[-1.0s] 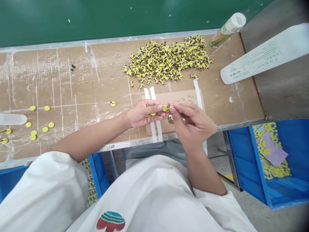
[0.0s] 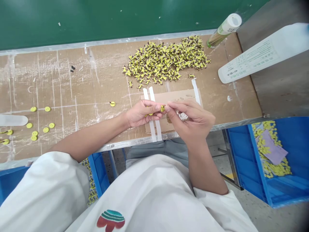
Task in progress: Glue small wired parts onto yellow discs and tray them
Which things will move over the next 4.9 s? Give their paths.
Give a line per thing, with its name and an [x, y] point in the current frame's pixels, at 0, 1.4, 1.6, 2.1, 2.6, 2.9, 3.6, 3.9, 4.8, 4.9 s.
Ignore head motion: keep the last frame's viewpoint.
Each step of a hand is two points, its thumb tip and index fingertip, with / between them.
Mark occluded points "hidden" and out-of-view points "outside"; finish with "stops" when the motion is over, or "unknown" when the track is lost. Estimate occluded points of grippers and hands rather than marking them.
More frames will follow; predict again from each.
yellow disc: [162, 108] [163, 109] [163, 109] [162, 106] [164, 105] [164, 105] [160, 99] [126, 100] [118, 103] [118, 103]
small yellow and black wired part: [164, 107] [164, 108] [164, 107] [164, 105] [166, 105] [166, 105] [164, 99] [127, 97] [117, 101] [117, 101]
left hand: [164, 107]/[163, 109] [163, 109]/[163, 111] [162, 108]/[163, 111] [163, 105]/[161, 110] [164, 107]/[165, 104] [163, 106]/[164, 104] [163, 107]/[148, 123] [136, 159]/[131, 145] [158, 102]/[154, 127] [157, 98]/[156, 124]
right hand: [167, 110]/[168, 104] [166, 107]/[169, 102] [166, 106]/[170, 101] [167, 105]/[172, 100] [169, 104]/[174, 99] [169, 106]/[173, 101] [167, 100]/[173, 93] [128, 97]/[128, 94] [153, 108]/[151, 97] [153, 120]/[148, 112]

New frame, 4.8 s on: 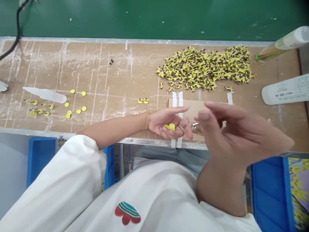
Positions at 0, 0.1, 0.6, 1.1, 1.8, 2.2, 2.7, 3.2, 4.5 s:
yellow disc: [172, 127] [173, 126] [169, 127] [178, 122] [194, 114] [192, 111] [191, 113] [193, 113] [194, 113]
small yellow and black wired part: [228, 89] [228, 89] [228, 89] [228, 89] [228, 89] [230, 88] [223, 86] [239, 112] [219, 128]
left hand: [193, 108]/[184, 133] [193, 104]/[186, 130] [193, 106]/[187, 133] [193, 127]/[186, 134] [193, 113]/[193, 116] [192, 109]/[194, 108] [190, 115]/[194, 110] [192, 116]/[195, 108] [195, 113]/[197, 111]
right hand: [198, 114]/[201, 102] [189, 125]/[189, 117] [176, 127]/[177, 122] [192, 130]/[192, 117] [195, 118]/[193, 109] [231, 88]/[238, 86] [223, 86]/[227, 84] [243, 112]/[248, 107] [224, 130]/[226, 127]

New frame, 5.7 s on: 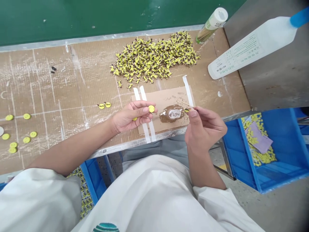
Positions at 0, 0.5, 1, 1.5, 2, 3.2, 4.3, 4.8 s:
yellow disc: [151, 109] [151, 110] [152, 110] [150, 112] [150, 113] [151, 113] [113, 105] [114, 104]
small yellow and black wired part: [187, 111] [154, 108] [153, 110] [152, 111] [151, 111] [152, 111] [113, 102] [113, 102]
left hand: [152, 110]/[153, 105] [152, 109]/[155, 109] [152, 109]/[154, 109] [152, 111]/[154, 110] [149, 113]/[153, 112] [151, 111]/[154, 114] [134, 157]/[135, 142] [139, 91]/[154, 114]
right hand: [189, 111]/[194, 108] [159, 108]/[164, 104] [157, 110]/[162, 105] [156, 114]/[160, 109] [154, 114]/[157, 109] [152, 109]/[157, 105] [115, 104]/[113, 99] [149, 117]/[147, 109]

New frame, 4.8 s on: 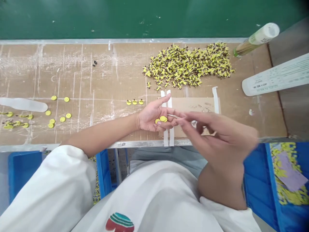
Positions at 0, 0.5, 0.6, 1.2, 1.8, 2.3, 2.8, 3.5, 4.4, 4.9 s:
yellow disc: [163, 119] [162, 120] [164, 119] [166, 117] [181, 113] stops
small yellow and black wired part: hidden hidden hidden hidden hidden hidden hidden hidden [221, 75] [223, 107]
yellow disc: [157, 121] [163, 114] [165, 113] hidden hidden hidden hidden hidden hidden hidden
right hand: [182, 120]/[186, 112] [163, 121]/[163, 120] [165, 120]/[163, 119] [174, 115]/[178, 109] [184, 110]/[189, 106] [185, 104]/[192, 99] [189, 111]/[190, 107] [209, 78]/[211, 80] [223, 72]/[226, 74] [227, 109]/[231, 107]

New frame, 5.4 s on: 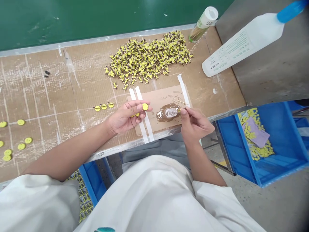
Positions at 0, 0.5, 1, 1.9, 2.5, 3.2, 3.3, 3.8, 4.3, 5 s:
yellow disc: [145, 107] [145, 107] [145, 107] [146, 109] [146, 109] [144, 111] [145, 112] [144, 110] [144, 109] [153, 99]
small yellow and black wired part: [179, 110] [176, 111] [177, 112] [151, 107] [149, 109] [146, 110] [146, 110] [145, 109] [146, 108] [157, 98]
yellow disc: [137, 115] [135, 115] hidden hidden hidden hidden hidden hidden hidden [129, 128]
left hand: [145, 107]/[148, 104] [144, 107]/[148, 104] [143, 107]/[149, 104] [146, 109]/[151, 110] [145, 109]/[151, 111] [145, 109]/[149, 112] [145, 109]/[149, 112] [145, 108]/[149, 111] [144, 108]/[148, 112] [136, 100]/[137, 129]
right hand: [182, 111]/[185, 109] [178, 112]/[180, 111] [179, 112]/[180, 109] [156, 105]/[160, 103] [153, 107]/[157, 104] [149, 111]/[153, 107] [149, 111]/[153, 107] [147, 109]/[152, 105] [149, 106]/[155, 103] [157, 95]/[163, 92]

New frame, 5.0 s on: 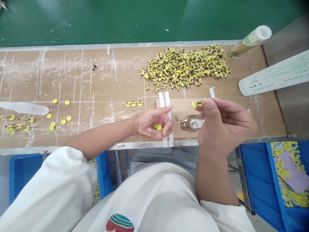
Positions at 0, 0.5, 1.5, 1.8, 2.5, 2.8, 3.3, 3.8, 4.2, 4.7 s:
yellow disc: [194, 105] [145, 103] stops
small yellow and black wired part: [199, 104] [147, 102] stops
yellow disc: [158, 128] [145, 142] [157, 116] [158, 117] [177, 112] [176, 115] [176, 112] [176, 111] [176, 110] [176, 108]
left hand: [173, 103]/[165, 130] [163, 151]/[144, 152] [158, 88]/[179, 104] [158, 90]/[181, 104] [176, 111]/[184, 110] [176, 113]/[179, 112] [176, 116]/[181, 111] [176, 112]/[179, 109] [178, 114]/[179, 106] [178, 113]/[180, 103]
right hand: [201, 102]/[207, 100] [146, 104]/[146, 97] [160, 122]/[159, 117] [162, 119]/[159, 115] [179, 113]/[187, 106] [179, 114]/[181, 105] [177, 115]/[180, 107] [185, 113]/[190, 104] [200, 85]/[197, 79] [197, 89]/[195, 83]

